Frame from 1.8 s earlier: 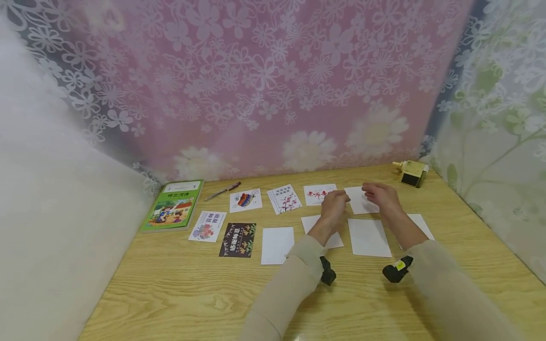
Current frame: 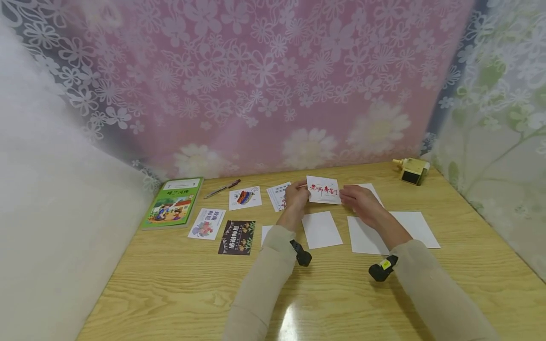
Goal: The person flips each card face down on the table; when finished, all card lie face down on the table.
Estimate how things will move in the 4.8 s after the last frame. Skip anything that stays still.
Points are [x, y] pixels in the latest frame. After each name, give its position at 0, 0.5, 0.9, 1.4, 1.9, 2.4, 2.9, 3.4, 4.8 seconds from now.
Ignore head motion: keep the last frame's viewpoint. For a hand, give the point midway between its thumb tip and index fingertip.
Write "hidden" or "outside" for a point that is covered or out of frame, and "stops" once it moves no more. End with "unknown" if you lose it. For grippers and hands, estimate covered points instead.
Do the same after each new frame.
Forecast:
left hand: [315, 187] [313, 186] [314, 186] [310, 189] [309, 191] [312, 190] [309, 190] [283, 186] [272, 192]
right hand: [349, 188] [348, 188] [348, 189] [346, 190] [346, 190] [346, 189] [345, 187] [324, 183] [302, 190]

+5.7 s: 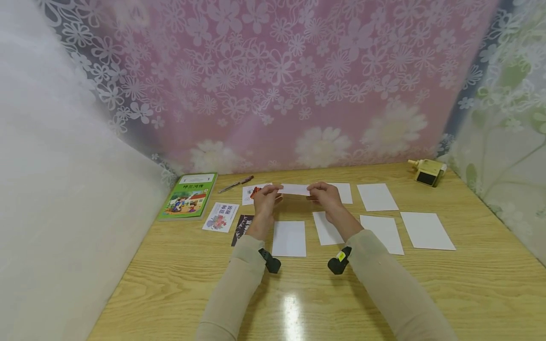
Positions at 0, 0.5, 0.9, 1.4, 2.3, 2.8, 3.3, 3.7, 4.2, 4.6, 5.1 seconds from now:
left hand: [287, 187] [284, 191] [283, 192] [284, 192] [265, 185] unknown
right hand: [314, 190] [312, 190] [311, 189] [310, 188] [303, 185] [288, 185] [280, 185] [280, 185] [276, 190] stops

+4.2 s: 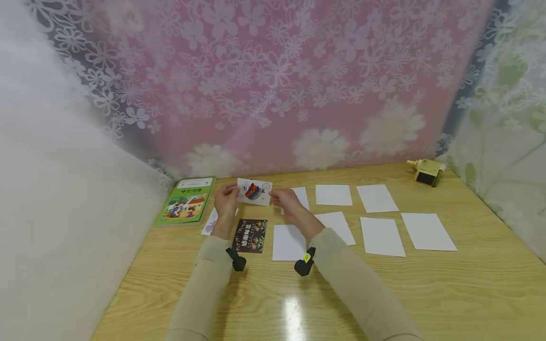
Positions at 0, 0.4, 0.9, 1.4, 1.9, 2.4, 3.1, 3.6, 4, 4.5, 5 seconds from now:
left hand: [244, 185] [242, 187] [245, 194] [245, 199] [247, 198] [248, 200] [244, 198] [239, 207] [237, 218] [238, 223] [238, 226]
right hand: [275, 192] [275, 193] [276, 195] [276, 195] [278, 193] [277, 191] [284, 195] [281, 206] [277, 214] [276, 216] [267, 220]

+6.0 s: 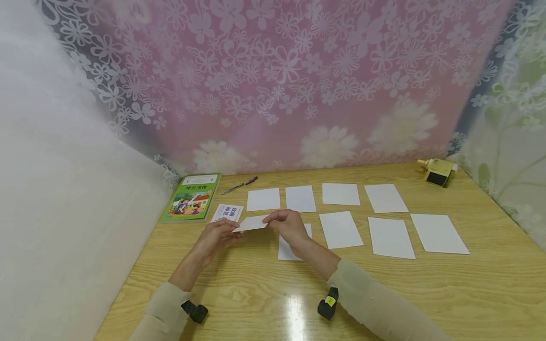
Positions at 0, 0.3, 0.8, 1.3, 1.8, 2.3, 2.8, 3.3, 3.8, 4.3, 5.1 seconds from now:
dark floral card with white back: [252, 224] [252, 224] [251, 231] [254, 237] stops
left hand: [244, 226] [245, 225] [242, 229] [243, 229] [248, 222] [269, 220] [246, 215] [220, 211] [221, 209] [218, 207] [215, 206]
right hand: [273, 223] [273, 224] [272, 228] [277, 229] [298, 218] [316, 214] [306, 211] [271, 204] [257, 199] [252, 200] [250, 205]

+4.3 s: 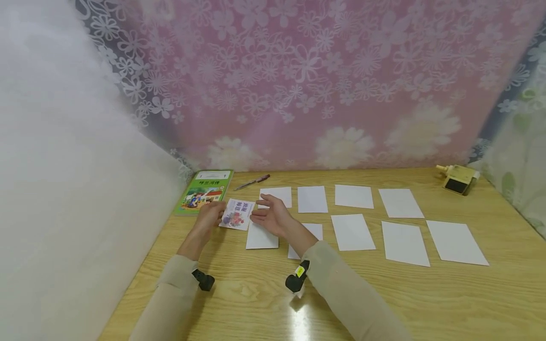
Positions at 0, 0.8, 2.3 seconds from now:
right hand: [265, 198] [263, 203] [256, 213]

